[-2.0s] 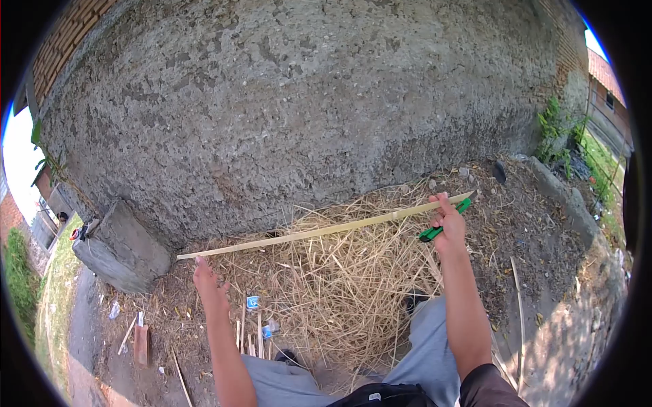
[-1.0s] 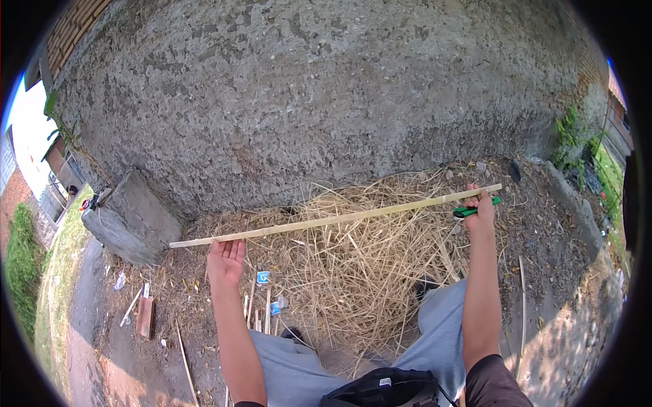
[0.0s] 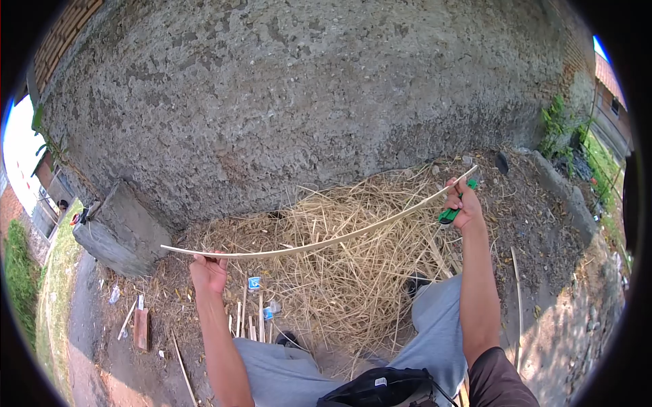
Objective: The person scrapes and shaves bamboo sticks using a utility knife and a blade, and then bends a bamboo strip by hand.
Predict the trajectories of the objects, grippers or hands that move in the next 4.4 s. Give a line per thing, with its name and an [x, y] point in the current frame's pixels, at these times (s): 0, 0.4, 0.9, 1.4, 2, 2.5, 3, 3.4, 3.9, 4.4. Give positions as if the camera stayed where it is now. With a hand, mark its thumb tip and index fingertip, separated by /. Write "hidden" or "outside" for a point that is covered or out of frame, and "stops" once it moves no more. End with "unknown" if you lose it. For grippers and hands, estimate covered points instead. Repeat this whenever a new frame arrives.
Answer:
long bamboo strip: [324, 243] [323, 234] [326, 220] [327, 231] [330, 258] [334, 276] [330, 288] stops
green utility knife: [456, 206] [456, 205] [452, 206] [422, 218] [370, 224] [359, 250] [351, 268] [347, 273] [349, 274] [350, 262]
left hand: [194, 252]/[204, 249] [193, 251]/[204, 249] [186, 257]/[196, 257] [324, 250]/[312, 227] [327, 262]/[334, 275] [330, 280]/[333, 295] [325, 297]/[327, 310] [324, 301]/[326, 306] [327, 305]/[328, 313] [330, 311]/[329, 317]
right hand: [462, 176]/[453, 180] [463, 175]/[451, 180] [454, 177]/[445, 184] [419, 191]/[414, 200] [373, 223]/[378, 218] [364, 254]/[368, 251] [356, 274]/[357, 267] [352, 280]/[354, 274] [352, 279]/[355, 276] [363, 259]/[366, 256]

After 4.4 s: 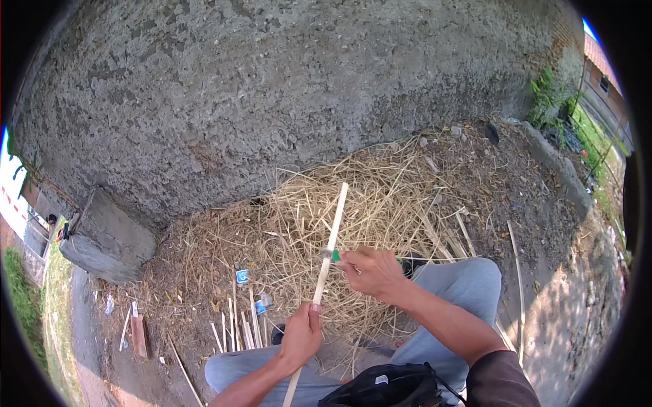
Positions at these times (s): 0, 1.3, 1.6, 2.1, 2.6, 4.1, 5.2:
green utility knife: [339, 256] [334, 270] [404, 205] [336, 286] [340, 278] [333, 290] [338, 276]
left hand: [321, 314]/[321, 319] [308, 315]/[313, 326] [299, 328]/[304, 342] [311, 315]/[315, 331] [312, 320]/[312, 332] [314, 322]/[317, 333] [316, 329]/[318, 339]
right hand: [353, 252]/[357, 247] [339, 275]/[341, 268] [398, 207]/[402, 209] [339, 291]/[344, 285] [344, 284]/[346, 277] [338, 297]/[338, 289] [346, 278]/[348, 272]

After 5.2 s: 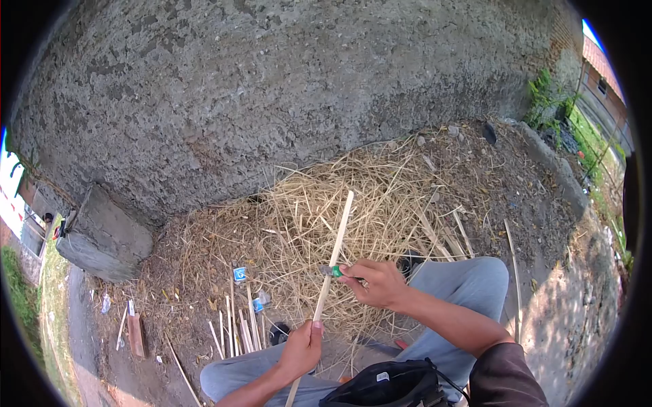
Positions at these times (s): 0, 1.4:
green utility knife: [339, 272] [351, 264]
left hand: [318, 325]/[319, 335] [332, 332]/[312, 342]

